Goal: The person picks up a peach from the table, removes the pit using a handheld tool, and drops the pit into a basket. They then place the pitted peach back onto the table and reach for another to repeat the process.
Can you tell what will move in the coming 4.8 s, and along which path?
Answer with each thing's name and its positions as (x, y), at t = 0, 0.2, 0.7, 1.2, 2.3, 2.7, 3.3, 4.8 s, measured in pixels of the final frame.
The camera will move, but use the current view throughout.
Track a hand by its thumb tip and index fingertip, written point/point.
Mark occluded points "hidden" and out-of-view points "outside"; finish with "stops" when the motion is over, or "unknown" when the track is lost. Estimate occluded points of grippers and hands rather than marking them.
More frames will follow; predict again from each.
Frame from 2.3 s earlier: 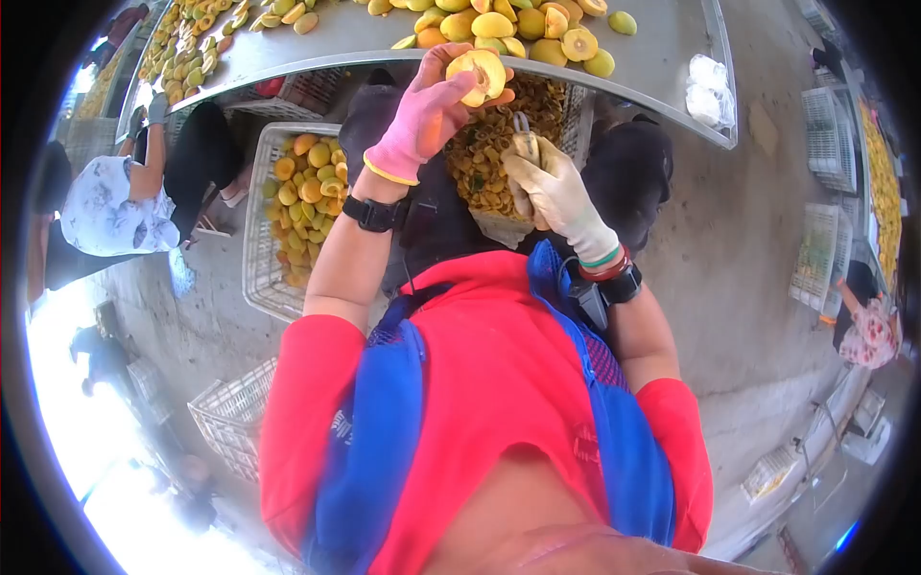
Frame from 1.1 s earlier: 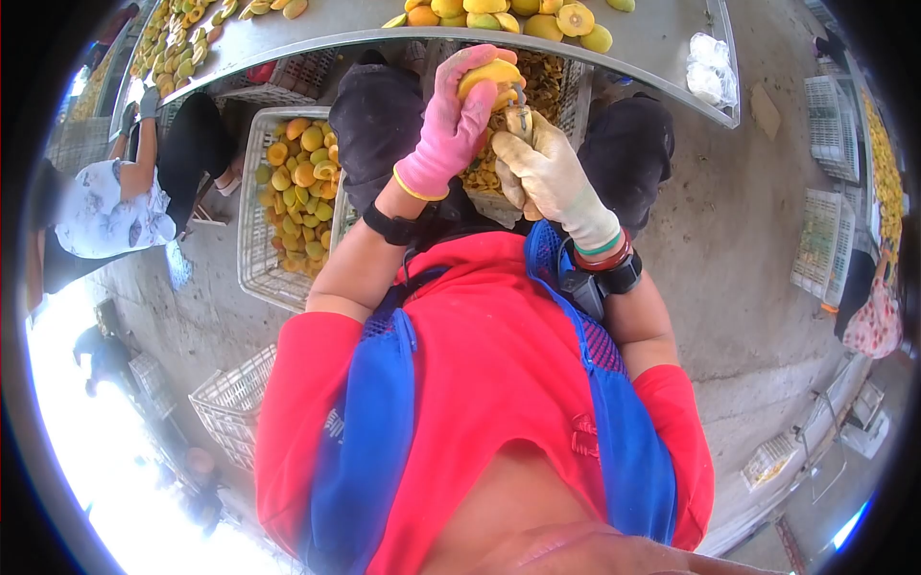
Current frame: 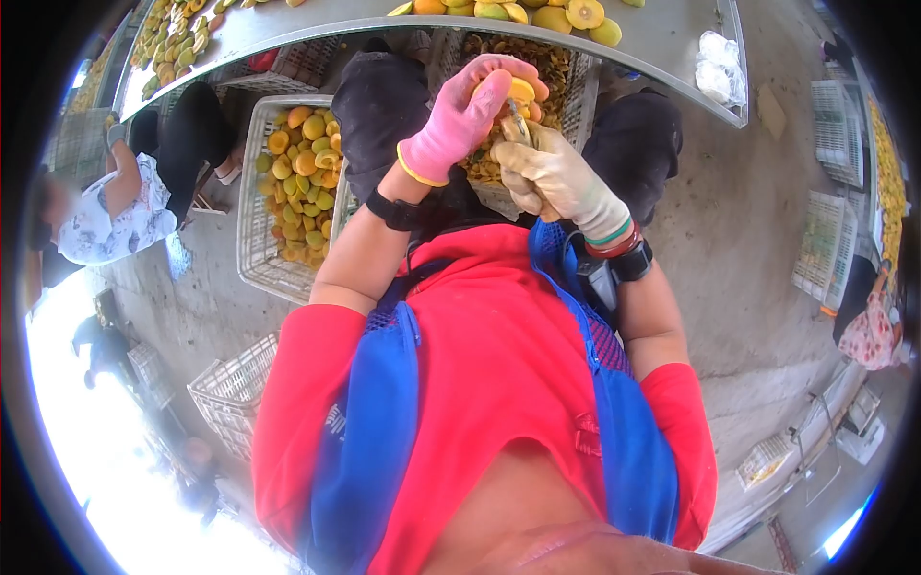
pitting tool with metal loop: (517, 129) (513, 143) (508, 132) (519, 123) (520, 90) (525, 97) (516, 117) (505, 145)
yellow peach half: (515, 95) (515, 110) (498, 83) hidden hidden hidden hidden hidden
yellow-orange peach half: hidden hidden hidden hidden (461, 18) (504, 61) (512, 79) (460, 68)
left hand: (500, 76)/(530, 75) (510, 91)/(534, 94) (465, 49)/(500, 56) (298, 100)/(282, 109) (454, 8)/outside (496, 49)/(512, 34) (499, 67)/(524, 55) (419, 50)/(480, 42)
right hand: (499, 143)/(503, 151) (496, 160)/(503, 169) (498, 151)/(493, 160) (505, 136)/(507, 145) (500, 109)/(507, 110) (507, 123)/(515, 119) (498, 137)/(498, 141) (493, 176)/(505, 184)

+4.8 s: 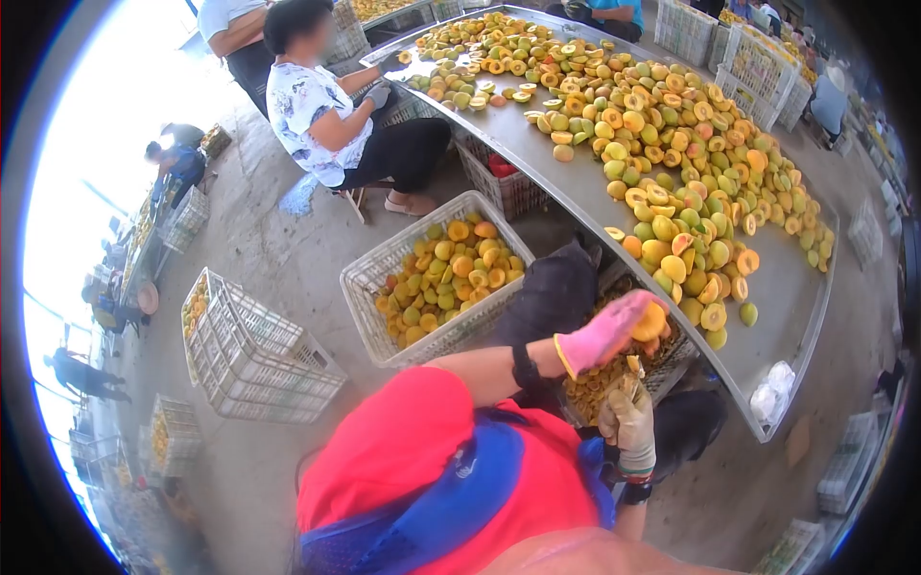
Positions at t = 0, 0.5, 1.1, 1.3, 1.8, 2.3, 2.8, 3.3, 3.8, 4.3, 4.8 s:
pitting tool with metal loop: (632, 377) (640, 377) (654, 377) (658, 375) (652, 365) (654, 358) (655, 360) (653, 368) (646, 371) (641, 375) (647, 364)
small yellow-green peach half: (614, 233) (614, 233) (614, 233) (620, 237) (635, 248) (655, 262) (667, 333) (669, 346) (667, 352) (662, 356) (661, 340)
left hand: (642, 297)/(664, 312) (507, 239)/(488, 232) (619, 240)/(608, 221) (619, 248)/(611, 236) (625, 243)/(613, 228) (666, 262)/(658, 255) (667, 326)/(675, 323) (667, 334)/(680, 339) (667, 342)/(679, 345) (666, 334)/(677, 358) (657, 328)/(670, 335)
right hand: (614, 388)/(614, 398) (628, 386)/(646, 366) (648, 385)/(672, 361) (648, 387)/(652, 379) (641, 376)/(651, 362) (640, 367)/(651, 357) (637, 369)/(647, 361) (636, 373)/(644, 371) (626, 376)/(627, 377) (623, 381)/(620, 387) (634, 371)/(644, 371)

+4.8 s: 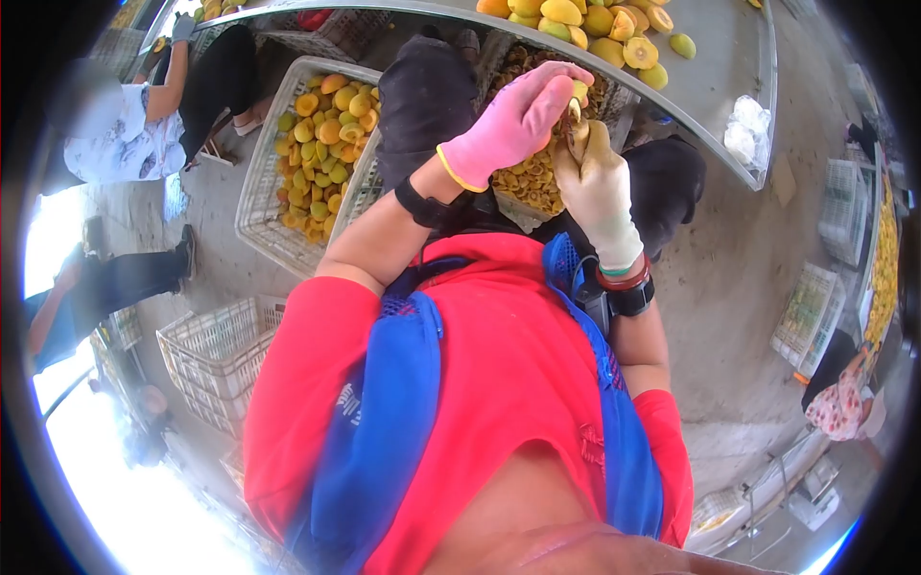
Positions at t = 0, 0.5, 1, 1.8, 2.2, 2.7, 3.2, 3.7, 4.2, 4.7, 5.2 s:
pitting tool with metal loop: (576, 132) (582, 141) (588, 144) (600, 139) (603, 120) (591, 132) (582, 145) (600, 128) (591, 137) (581, 142) (594, 142)
large yellow peach half: (561, 11) (561, 11) (561, 11) (557, 19) (592, 78) (593, 91) (594, 95) (573, 72) (579, 85) (578, 83) (570, 84)
left hand: (562, 80)/(589, 85) (362, 54)/(356, 55) (561, 22)/outside outside/(573, 19) (582, 44)/(604, 63) (592, 81)/(603, 70) (581, 64)/(611, 68) (544, 18)/(599, 57) (556, 30)/(611, 75) (542, 28)/(607, 69) (535, 31)/(599, 54)
right hand: (561, 147)/(575, 142) (568, 153)/(571, 142) (577, 159)/(589, 145) (585, 162)/(589, 152) (587, 135)/(594, 126) (568, 143)/(574, 139) (570, 168)/(562, 174) (576, 149)/(582, 146) (571, 156)/(568, 145) (559, 160)/(561, 153) (570, 158)/(580, 154)

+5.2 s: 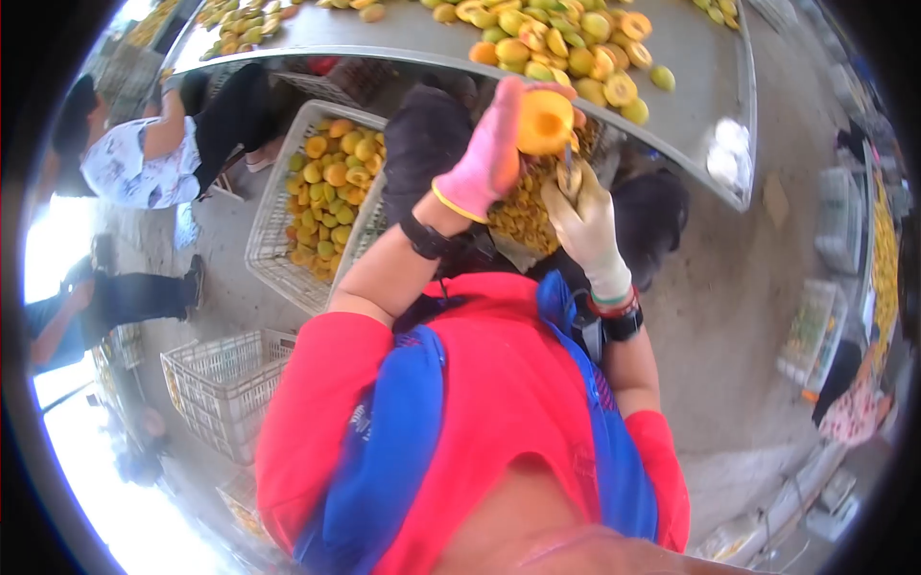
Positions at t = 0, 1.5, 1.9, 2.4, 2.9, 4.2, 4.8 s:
pitting tool with metal loop: (568, 172) (576, 159) (584, 156) (589, 164) (574, 162) (560, 177) (560, 186)
large yellow peach half: (543, 122) (553, 129) (557, 134) (563, 134) (556, 129) (567, 142) (570, 146)
left hand: (505, 77)/(567, 93) (524, 90)/(572, 97) (547, 105)/(578, 108) (553, 109)/(574, 115) (529, 79)/(579, 102) (540, 99)/(591, 120) (537, 103)/(596, 123)
right hand: (548, 189)/(556, 185) (561, 173)/(578, 170) (578, 176)/(590, 169) (593, 182)/(598, 175) (560, 180)/(574, 177) (541, 190)/(540, 191) (549, 205)/(543, 214)

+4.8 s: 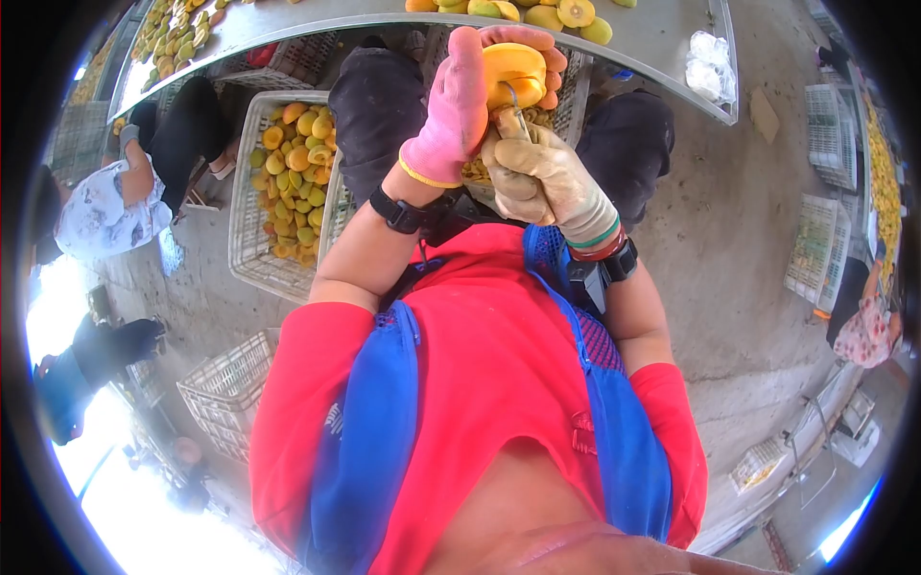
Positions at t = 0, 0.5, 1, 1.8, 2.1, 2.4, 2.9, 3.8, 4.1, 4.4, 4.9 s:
pitting tool with metal loop: (512, 122) (507, 118) (497, 132) (475, 184) (462, 213) (447, 250) (381, 254) (525, 61) (558, 60) (589, 60) (589, 61)
large yellow peach half: (512, 75) (505, 64) (491, 45) outside (185, 546) (283, 65) (419, 7) (432, 8) outside outside outside
yellow peach slice: hidden hidden (512, 83) (521, 274) (519, 387) (513, 488) stops
left hand: (455, 33)/(542, 44) (433, 21)/(537, 26) (380, 43)/outside outside/(107, 478) unknown
right hand: (502, 146)/(499, 157) (496, 142)/(499, 160) (486, 164)/(481, 131) (438, 284)/(442, 238) (424, 278)/(466, 239) (424, 247)/(489, 241) (424, 258)/(435, 224) (528, 101)/(555, 77) (551, 93)/(568, 66) (570, 89)/(574, 68) (574, 84)/(574, 74)

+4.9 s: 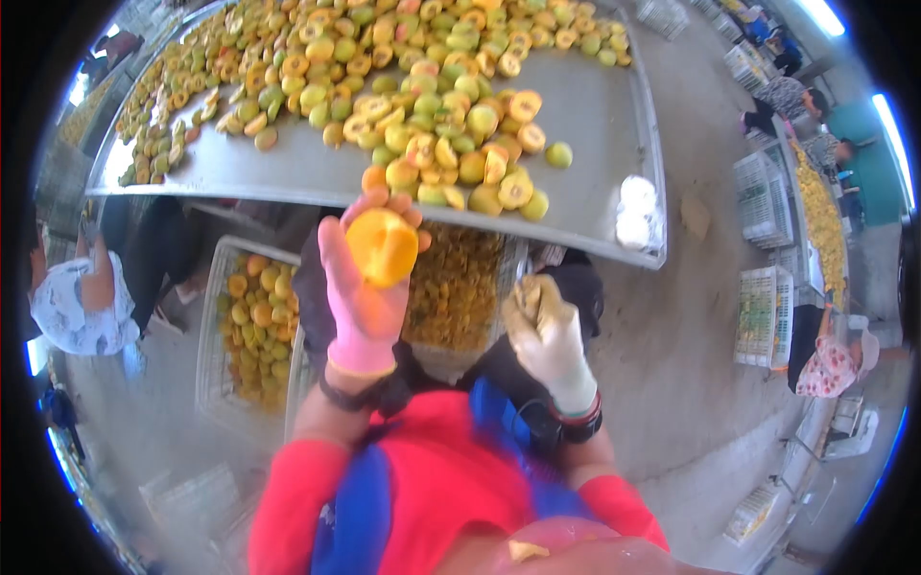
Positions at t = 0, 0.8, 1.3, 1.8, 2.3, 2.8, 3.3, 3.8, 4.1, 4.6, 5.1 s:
pitting tool with metal loop: (525, 295) (513, 261) (470, 259) (479, 290) (461, 326) (454, 342) (469, 347) (451, 340) (449, 352) (467, 319) (472, 316)
large yellow peach half: (381, 247) (400, 225) (430, 234) (438, 260) (446, 282) (454, 299) (430, 281) (447, 301) (448, 304) (399, 280) (437, 308)
thin peach strip: hidden hidden hidden hidden (465, 305) (469, 313) (481, 321) (472, 315) hidden hidden hidden
left hand: (317, 229)/(378, 195) (346, 198)/(405, 182) (381, 200)/(444, 197) (389, 212)/(456, 221) (396, 234)/(465, 239) (393, 277)/(479, 248) (359, 255)/(448, 224) (399, 287)/(461, 249) (399, 286)/(465, 253) (336, 266)/(407, 226) (366, 286)/(454, 251)
right hand: (512, 318)/(512, 311) (498, 280)/(495, 270) (466, 276)/(473, 262) (469, 311)/(474, 301) (465, 338)/(468, 325) (444, 367)/(447, 358) (457, 370)/(457, 361) (445, 362)/(445, 346) (442, 375)/(435, 361) (458, 339)/(464, 330) (454, 335)/(466, 321)

